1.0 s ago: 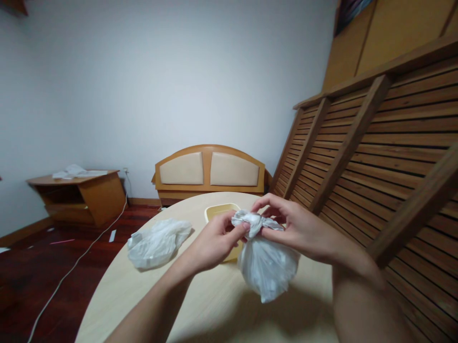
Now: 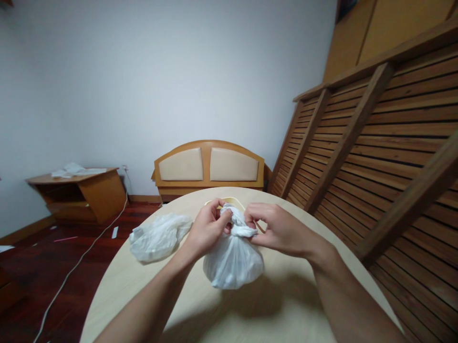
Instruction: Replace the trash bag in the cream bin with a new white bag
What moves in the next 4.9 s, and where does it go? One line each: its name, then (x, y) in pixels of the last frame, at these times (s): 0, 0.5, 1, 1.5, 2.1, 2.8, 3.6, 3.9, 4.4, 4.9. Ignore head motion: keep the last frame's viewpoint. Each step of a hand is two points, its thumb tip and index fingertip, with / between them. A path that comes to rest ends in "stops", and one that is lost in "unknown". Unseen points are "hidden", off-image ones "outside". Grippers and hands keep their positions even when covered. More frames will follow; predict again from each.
white plastic bag with trash inside: (233, 252) (235, 248) (244, 251) (242, 254) (243, 244) (242, 249) (248, 257) (246, 244) (251, 240) (238, 240)
left hand: (237, 208)/(230, 210) (229, 201)/(218, 205) (236, 201)/(223, 206) (234, 199)/(220, 209) (236, 204)/(223, 200) (235, 208)/(238, 209) (231, 210)/(228, 215) (231, 213)/(229, 218) (231, 207)/(227, 212) (228, 205)/(231, 205)
right hand: (249, 233)/(253, 232) (251, 234)/(252, 235) (244, 221)/(241, 218) (244, 222)/(239, 203) (243, 217)/(242, 219) (246, 217)/(240, 215) (241, 225)/(246, 221) (239, 222)/(246, 222) (249, 222)/(248, 214) (266, 207)/(265, 201)

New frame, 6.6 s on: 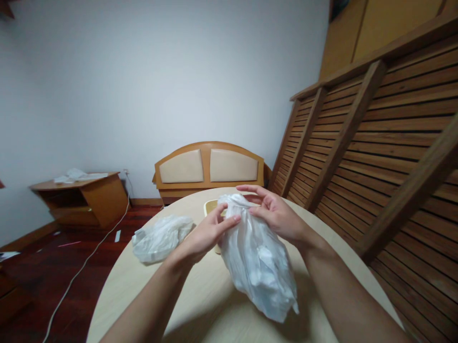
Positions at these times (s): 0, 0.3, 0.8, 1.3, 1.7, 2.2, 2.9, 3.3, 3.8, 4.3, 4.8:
white plastic bag with trash inside: (258, 259) (228, 259) (247, 255) (226, 240) (231, 240) (246, 234) (246, 233) (249, 250) (254, 238) (269, 243) (252, 275)
left hand: (244, 216)/(241, 204) (246, 218)/(234, 192) (239, 211)/(234, 193) (227, 199)/(230, 198) (217, 194)/(217, 195) (217, 197)/(210, 182) (205, 194)/(201, 179) (230, 214)/(228, 203) (219, 203)/(204, 210) (228, 224)/(223, 224) (241, 277)/(241, 249)
right hand: (243, 211)/(235, 192) (236, 216)/(231, 196) (236, 214)/(236, 211) (248, 194)/(250, 200) (248, 189)/(245, 200) (256, 192)/(252, 182) (269, 182)/(274, 165) (260, 201)/(259, 194) (279, 189)/(276, 198) (302, 204)/(307, 207) (269, 316)/(248, 248)

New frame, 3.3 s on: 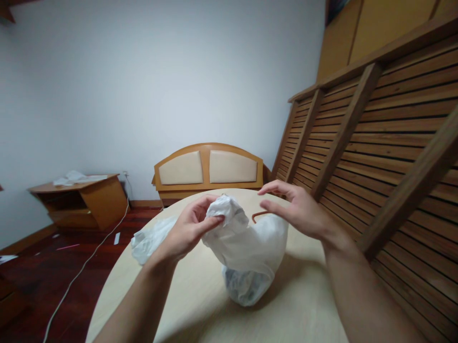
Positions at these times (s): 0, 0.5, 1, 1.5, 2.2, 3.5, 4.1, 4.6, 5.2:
white plastic bag with trash inside: (246, 250) (251, 238) (267, 243) (251, 275) (257, 273) (246, 187) (225, 202) (223, 204) (220, 199)
small cream bin: (216, 246) (216, 246) (216, 246) (216, 246) (216, 246) (216, 223) (217, 226) (226, 227) (226, 227)
left hand: (228, 215)/(226, 204) (217, 205)/(202, 211) (226, 225)/(221, 225) (239, 277)/(240, 250) (235, 289)/(239, 255) (219, 217)/(214, 218) (212, 208)/(210, 202) (218, 211)/(211, 197) (215, 210)/(217, 205)
right hand: (257, 202)/(256, 195) (275, 190)/(272, 199) (299, 204)/(304, 207) (267, 316)/(246, 249) (261, 256)/(253, 233) (241, 180)/(241, 177) (217, 203)/(214, 187) (218, 207)/(212, 191) (229, 203)/(217, 184)

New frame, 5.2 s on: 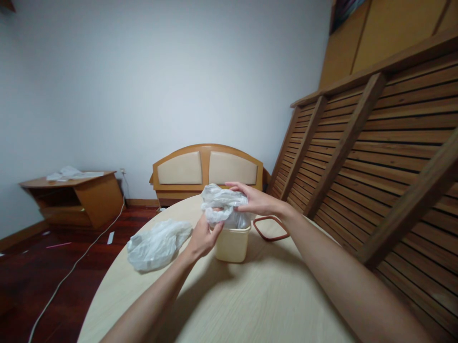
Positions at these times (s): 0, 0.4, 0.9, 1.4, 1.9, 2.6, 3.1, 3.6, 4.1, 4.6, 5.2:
white plastic bag with trash inside: (225, 206) (230, 204) (226, 210) (235, 209) (243, 238) (248, 228) (241, 235) (237, 233) (237, 242) (240, 249) (244, 255)
left hand: (220, 217)/(222, 212) (218, 219)/(222, 217) (229, 221)/(223, 233) (231, 230)/(226, 219) (218, 236)/(224, 239) (233, 263)/(242, 264) (224, 210)/(221, 210) (213, 223)/(209, 218) (230, 212)/(230, 217) (214, 217)/(211, 224) (231, 220)/(227, 223)
right hand: (236, 210)/(223, 189) (239, 195)/(229, 184) (233, 222)/(223, 209) (248, 201)/(239, 187) (254, 218)/(243, 214) (283, 202)/(278, 198) (254, 209)/(247, 209) (253, 191)/(253, 185) (245, 209)/(247, 210) (250, 194)/(248, 190) (267, 233)/(264, 235)

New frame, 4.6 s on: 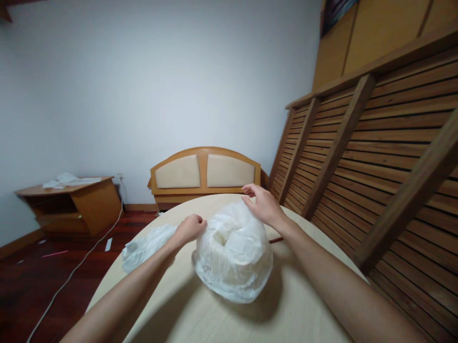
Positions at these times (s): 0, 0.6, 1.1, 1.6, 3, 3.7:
white plastic bag with trash inside: (233, 252) (236, 260) (228, 270) (235, 275) (229, 285) (229, 288)
small cream bin: (234, 253) (234, 253) (234, 253) (234, 253) (234, 253) (226, 271)
left hand: (207, 221)/(205, 228) (223, 224)/(220, 227) (216, 228)/(218, 218) (210, 223)/(205, 229) (207, 228)/(205, 227) (220, 287)/(206, 232)
right hand: (242, 197)/(240, 193) (257, 236)/(254, 238) (253, 265)/(243, 253) (269, 248)/(265, 250) (260, 246)/(260, 249) (257, 259)/(265, 227)

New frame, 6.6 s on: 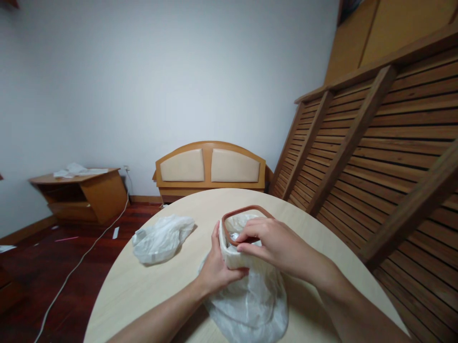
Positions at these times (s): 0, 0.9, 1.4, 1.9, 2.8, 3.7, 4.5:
white plastic bag with trash inside: (247, 291) hidden hidden hidden (247, 276) stops
brown bin rim ring: (248, 224) (243, 225) (241, 227) (244, 226) (248, 234) (249, 231) (255, 231)
right hand: (236, 249)/(235, 247) (232, 256)/(232, 247) (228, 254)/(231, 253) (230, 253)/(233, 253) (258, 270)/(240, 218) (261, 262)/(244, 211) (250, 221)/(242, 213)

